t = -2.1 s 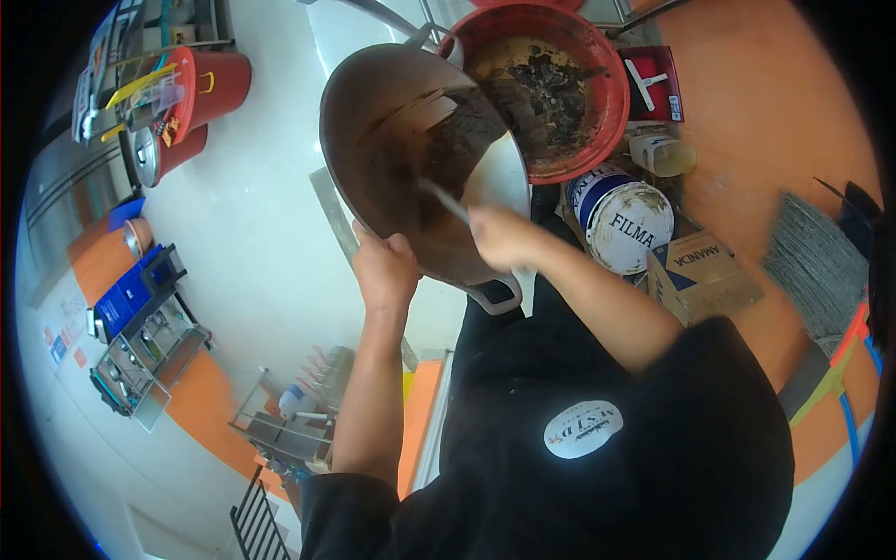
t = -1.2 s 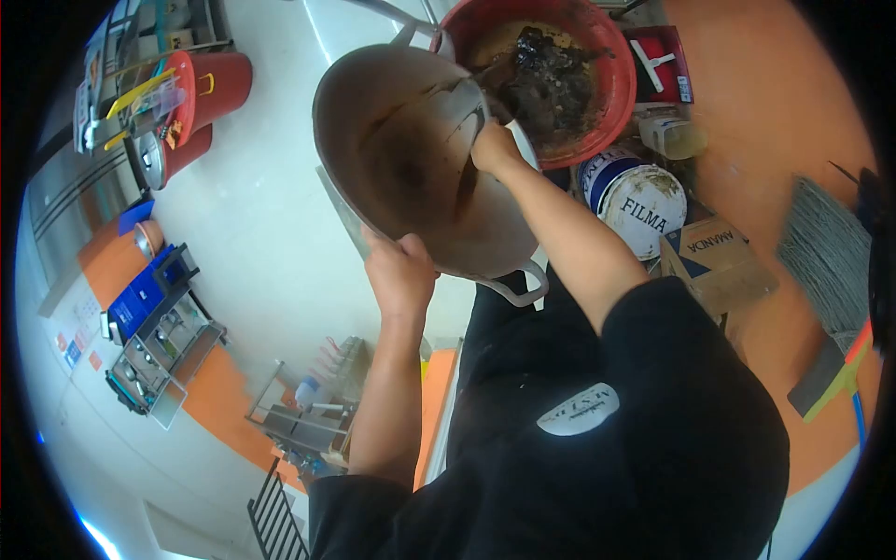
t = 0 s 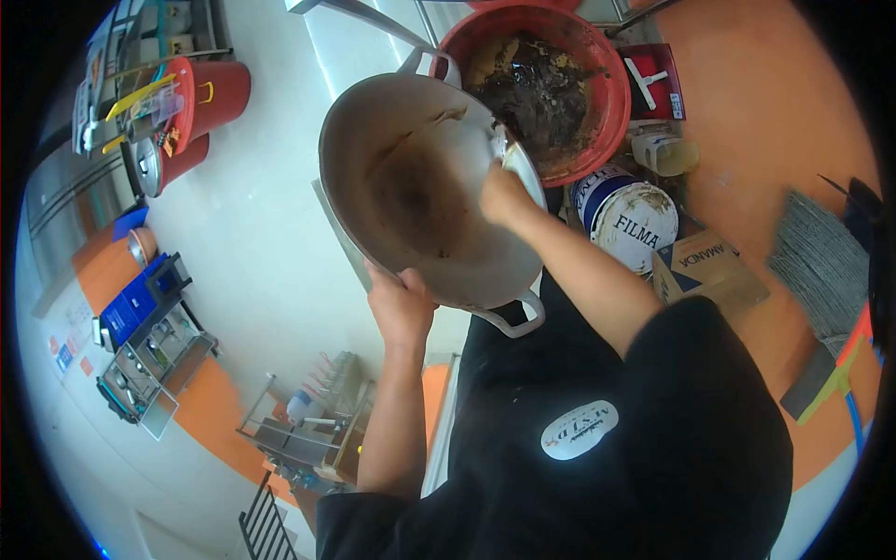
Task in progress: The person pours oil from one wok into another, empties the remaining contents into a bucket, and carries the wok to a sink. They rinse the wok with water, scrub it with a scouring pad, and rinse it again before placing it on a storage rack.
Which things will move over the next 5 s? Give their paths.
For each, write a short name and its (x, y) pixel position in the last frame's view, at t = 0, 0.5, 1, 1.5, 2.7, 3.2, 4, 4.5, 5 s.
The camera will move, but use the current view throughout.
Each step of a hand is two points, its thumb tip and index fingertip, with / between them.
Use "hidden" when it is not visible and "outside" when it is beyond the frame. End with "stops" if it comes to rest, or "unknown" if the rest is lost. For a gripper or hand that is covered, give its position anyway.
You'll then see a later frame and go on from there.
large aluminium wok: (427, 192) (425, 192) (441, 193) (448, 197) (334, 294) (328, 337) (237, 208) (215, 147) (193, 176)
grey slotted spatula: (501, 151) (498, 133) (515, 134) (523, 109) (715, 137) (667, 47) (462, 98) (540, 352) hidden
left hand: (407, 269)/(384, 253) (408, 266)/(378, 250) (409, 268)/(397, 251) (410, 275)/(395, 253) (341, 356)/(348, 351) (319, 383)/(325, 374) (223, 238)/(231, 234) (216, 135)/(227, 132) (187, 181)/(199, 174)
right hand: (487, 185)/(499, 164) (477, 164)/(488, 147) (519, 153)/(523, 147) (526, 135)/(534, 128) (689, 208)/(674, 185) (649, 91)/(650, 79) (433, 142)/(444, 156) (503, 356)/(500, 355) (643, 467)/(645, 461)

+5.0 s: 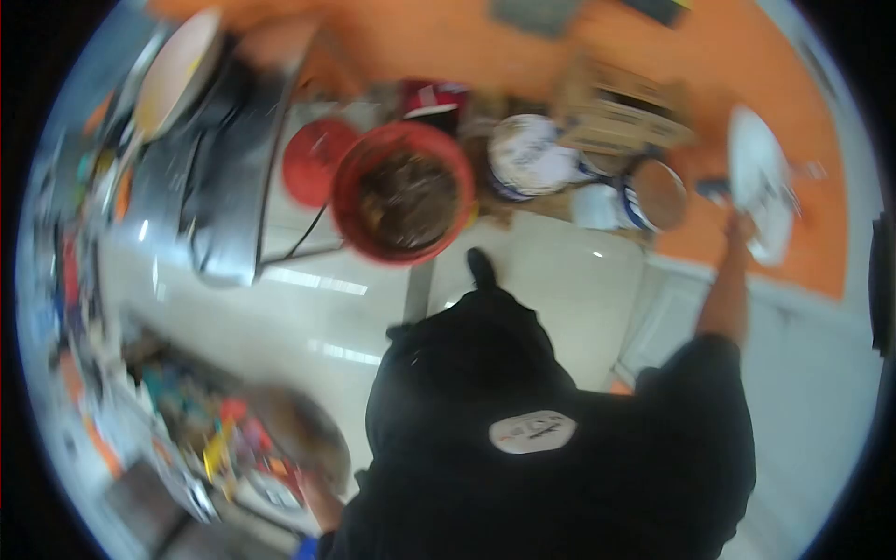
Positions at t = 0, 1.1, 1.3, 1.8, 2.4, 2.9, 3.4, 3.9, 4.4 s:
large aluminium wok: (298, 437) (312, 406) (304, 392) (321, 359) (330, 367) (332, 366) stops
red plastic bucket lid: (322, 162) (322, 162) (322, 162) (322, 162) (329, 220) (321, 218) (310, 232) (311, 255) (310, 255)
left hand: (296, 442)/(301, 434) (327, 431)/(331, 427) (322, 419)/(325, 416) (323, 397)/(326, 395) (334, 400)/(337, 399) stops
right hand: (739, 195)/(737, 193) (277, 299)/(279, 295) (268, 292)/(271, 290) (309, 213)/(313, 207) (292, 234)/(305, 241) (328, 240)/(340, 238) (319, 245)/(335, 226) (296, 248)/(291, 231) (251, 260)/(257, 252)

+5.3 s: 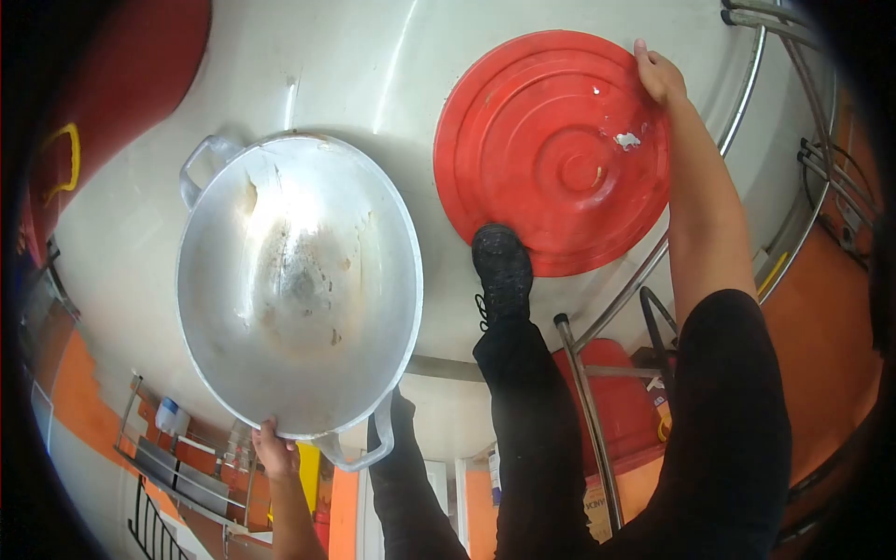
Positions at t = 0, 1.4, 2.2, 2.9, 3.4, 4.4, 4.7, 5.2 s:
large aluminium wok: (300, 286) (301, 287) (305, 281) (295, 288) (239, 366) (275, 538) (269, 541) (268, 556)
red plastic bucket lid: (563, 157) (544, 172) (546, 172) (552, 187) hidden outside outside (575, 530)
left hand: (271, 415)/(269, 408) (269, 412)/(269, 410) (278, 406)/(277, 399) (268, 409)/(269, 402) (246, 435)/(252, 431) (282, 554)/(275, 546) outside/(275, 555) outside
right hand: (637, 38)/(644, 51) (611, 45)/(624, 65) (617, 47)/(625, 66) (686, 105)/(683, 106) outside outside (572, 534)/(574, 527) (553, 498)/(549, 476)

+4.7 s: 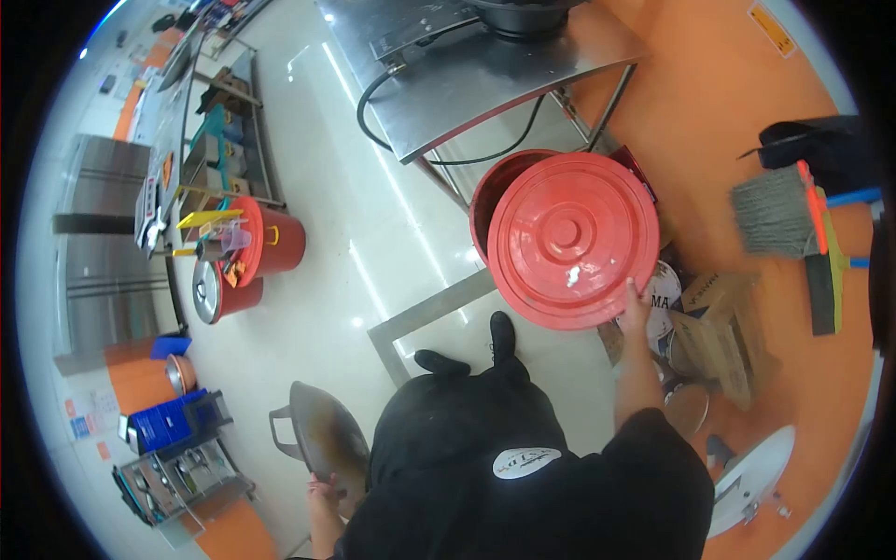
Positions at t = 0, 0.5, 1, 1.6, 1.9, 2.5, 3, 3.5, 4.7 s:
large aluminium wok: (328, 441) (321, 468) (317, 474) (280, 459) (266, 468) (256, 534) outside outside outside
red plastic bucket lid: (570, 239) (533, 228) (512, 362) stops
left hand: (335, 496)/(338, 495) (306, 512)/(310, 503) (331, 526)/(330, 519) (320, 499)/(321, 493) (304, 502)/(306, 496) (282, 538)/(286, 534) outside outside outside
right hand: (632, 276)/(632, 272) (565, 270)/(568, 274) (543, 274)/(540, 283) (279, 430)/(296, 431) (277, 440)/(278, 435) (236, 501)/(236, 500) (272, 557)/(274, 556) outside outside

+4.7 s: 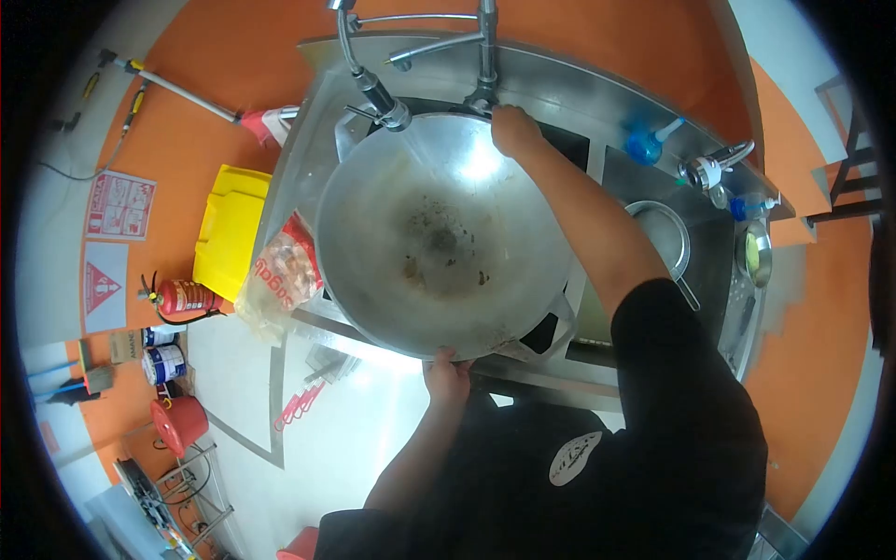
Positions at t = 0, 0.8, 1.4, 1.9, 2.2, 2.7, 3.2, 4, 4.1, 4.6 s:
large aluminium wok: (445, 235) (440, 241) (440, 240) (439, 236) (434, 235) (459, 237) (470, 229) (473, 233) (468, 233) (443, 238)
spring-hose faucet spray head: (385, 105) (368, 172) (402, 115) (391, 113) stops
yellow sponge: (753, 253) (753, 253) (753, 253) (753, 253) (753, 253) (753, 253) (753, 253) (747, 251) (742, 250) (419, 195)
left hand: (451, 346)/(442, 331) (454, 344)/(443, 327) (454, 342)/(444, 325) (456, 343)/(446, 324) (455, 345)/(446, 328) (459, 342)/(454, 337) (436, 335)/(441, 332) (455, 338)/(451, 340) (454, 333)/(452, 336) (463, 336)/(468, 346)
right hand: (500, 119)/(499, 114) (354, 118)/(358, 110) (379, 91)/(391, 83) (433, 134)/(439, 121) (506, 96)/(504, 93) (631, 257)/(633, 254) (751, 249)/(760, 242) (747, 245)/(752, 227) (741, 249)/(741, 229) (412, 186)/(418, 158)

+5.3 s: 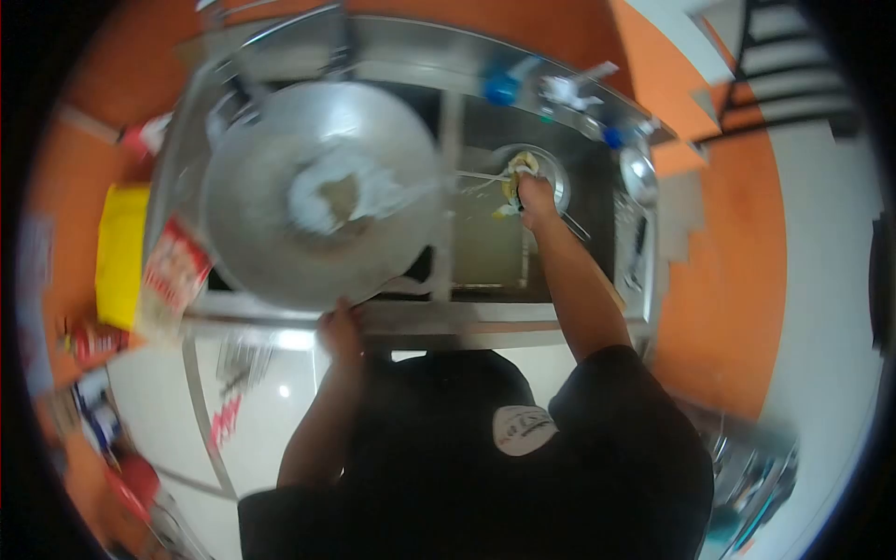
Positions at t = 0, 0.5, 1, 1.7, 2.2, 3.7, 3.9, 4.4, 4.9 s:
yellow sponge: (518, 179) (625, 174) (610, 169) (483, 196) (653, 177) (641, 188) (641, 188) (641, 188) hidden
steel wool scouring pad: hidden hidden hidden hidden hidden hidden (483, 218) (373, 157) (239, 222)
left hand: (344, 294)/(349, 304) (336, 299)/(337, 308) (344, 294)/(349, 302) (345, 294)/(351, 299) (363, 299)/(368, 303) (353, 304)/(357, 310) (349, 312)/(349, 312) (244, 282)/(237, 291) (252, 278)/(249, 287)
right hand: (519, 170)/(523, 167) (623, 177)/(632, 173) (611, 152)/(602, 161) (485, 193)/(486, 180) (644, 172)/(654, 174) (471, 257)/(473, 251) (489, 225)/(493, 214) (385, 171)/(374, 148) (247, 231)/(243, 219)

